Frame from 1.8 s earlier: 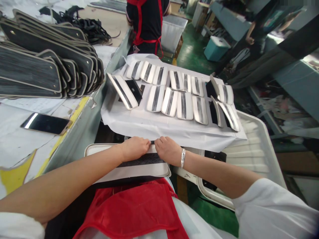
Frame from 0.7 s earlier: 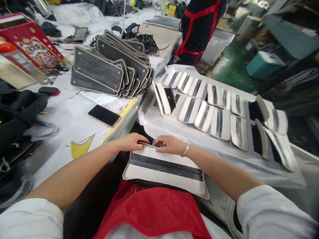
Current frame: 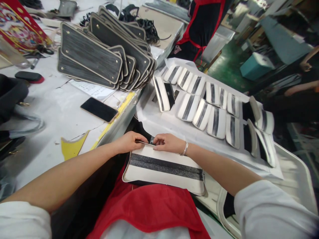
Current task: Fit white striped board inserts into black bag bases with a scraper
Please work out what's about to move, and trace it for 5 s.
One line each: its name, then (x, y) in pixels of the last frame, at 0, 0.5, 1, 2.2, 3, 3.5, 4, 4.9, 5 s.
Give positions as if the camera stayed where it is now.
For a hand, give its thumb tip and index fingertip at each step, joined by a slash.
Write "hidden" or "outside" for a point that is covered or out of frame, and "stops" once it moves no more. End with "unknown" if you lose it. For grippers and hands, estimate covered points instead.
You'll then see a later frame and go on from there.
black bag with white striped base insert: (164, 169) (163, 170) (163, 170) (164, 169) (163, 162) (163, 162) (161, 169) (151, 171) (151, 172)
yellow scraper: (73, 148) (73, 148) (73, 148) (73, 148) (72, 150) (144, 160) (221, 170) (207, 164) (208, 163)
left hand: (142, 145)/(148, 144) (141, 145)/(149, 146) (142, 151)/(149, 149) (148, 152)/(157, 149) (73, 157)/(63, 149) unknown
right hand: (154, 148)/(155, 147) (156, 149)/(154, 148) (162, 151)/(158, 150) (182, 156)/(183, 154) (166, 153)/(165, 147) (97, 215)/(101, 199) (245, 164)/(220, 161) (205, 151)/(204, 157) (204, 151)/(204, 156)

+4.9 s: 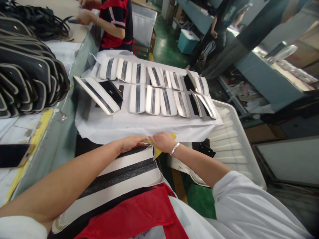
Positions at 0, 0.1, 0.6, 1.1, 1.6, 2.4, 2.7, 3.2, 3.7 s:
yellow scraper: (160, 146) (161, 146) (160, 146) (161, 141) (160, 140) (162, 143) (162, 146) (163, 151) (163, 157)
left hand: (149, 136)/(153, 143) (149, 140)/(151, 145) (148, 144)/(148, 151) (148, 143)/(145, 152) (150, 142)/(149, 148) (152, 145)/(151, 151) (154, 146)/(153, 152) (155, 147)/(153, 154) (155, 150)/(155, 151)
right hand: (149, 137)/(155, 142) (149, 138)/(154, 141) (147, 140)/(152, 143) (147, 140)/(153, 142) (146, 140)/(152, 140) (147, 143)/(153, 144) (149, 143)/(154, 145) (151, 143)/(156, 147) (152, 147)/(158, 151)

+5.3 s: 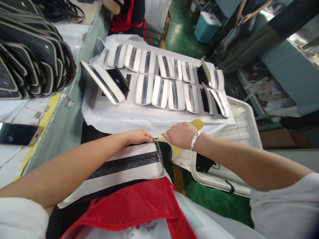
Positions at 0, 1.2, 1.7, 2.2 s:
black bag with white striped base insert: (116, 169) (115, 169) (112, 172) (108, 176)
yellow scraper: (179, 143) (179, 132) (159, 142) (176, 139)
left hand: (153, 142)/(156, 142) (153, 142)/(150, 147) unknown
right hand: (162, 135)/(171, 138) (178, 108)/(161, 125) (161, 123)/(150, 140) (181, 131)/(171, 145)

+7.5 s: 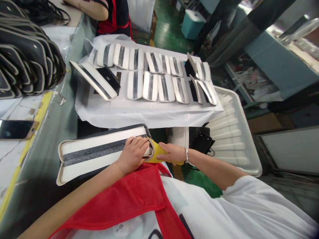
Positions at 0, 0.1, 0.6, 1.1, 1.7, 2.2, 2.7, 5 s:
yellow scraper: (158, 152) (157, 151) (154, 150) (153, 157) (143, 160) (176, 144) (158, 125) (79, 154)
left hand: (146, 154)/(150, 143) (146, 153)/(150, 142) (146, 152)/(147, 137) (164, 144)/(160, 142) (155, 142)/(159, 131) (134, 167)/(143, 159) (134, 166)/(142, 157) unknown
right hand: (158, 158)/(161, 152) (157, 157)/(159, 152) (150, 155)/(154, 153) (145, 160)/(147, 154) (132, 158)/(135, 163) (168, 146)/(169, 142) (149, 131)/(150, 128) (72, 150)/(69, 144)

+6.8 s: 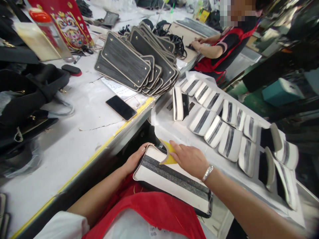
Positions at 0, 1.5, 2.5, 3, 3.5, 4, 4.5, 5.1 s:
black bag with white striped base insert: (172, 178) (175, 177) (174, 172) (173, 178) (168, 180) (165, 190) (168, 186) (171, 187)
yellow scraper: (169, 155) (155, 137) (167, 151) (170, 156) (178, 171) (157, 190) (145, 169) (152, 174)
left hand: (145, 148)/(152, 144) (145, 148)/(148, 151) (153, 145)/(156, 143) (156, 149)/(156, 148) (138, 143)/(144, 146) (128, 164)/(127, 174) (133, 159)/(147, 162) (137, 166)/(140, 154)
right hand: (170, 154)/(169, 143) (140, 146)/(145, 144) (152, 143)/(156, 147) (157, 148)/(161, 151) (172, 157)/(176, 166) (145, 190)/(150, 181) (145, 179)/(148, 167) (147, 180)/(151, 170)

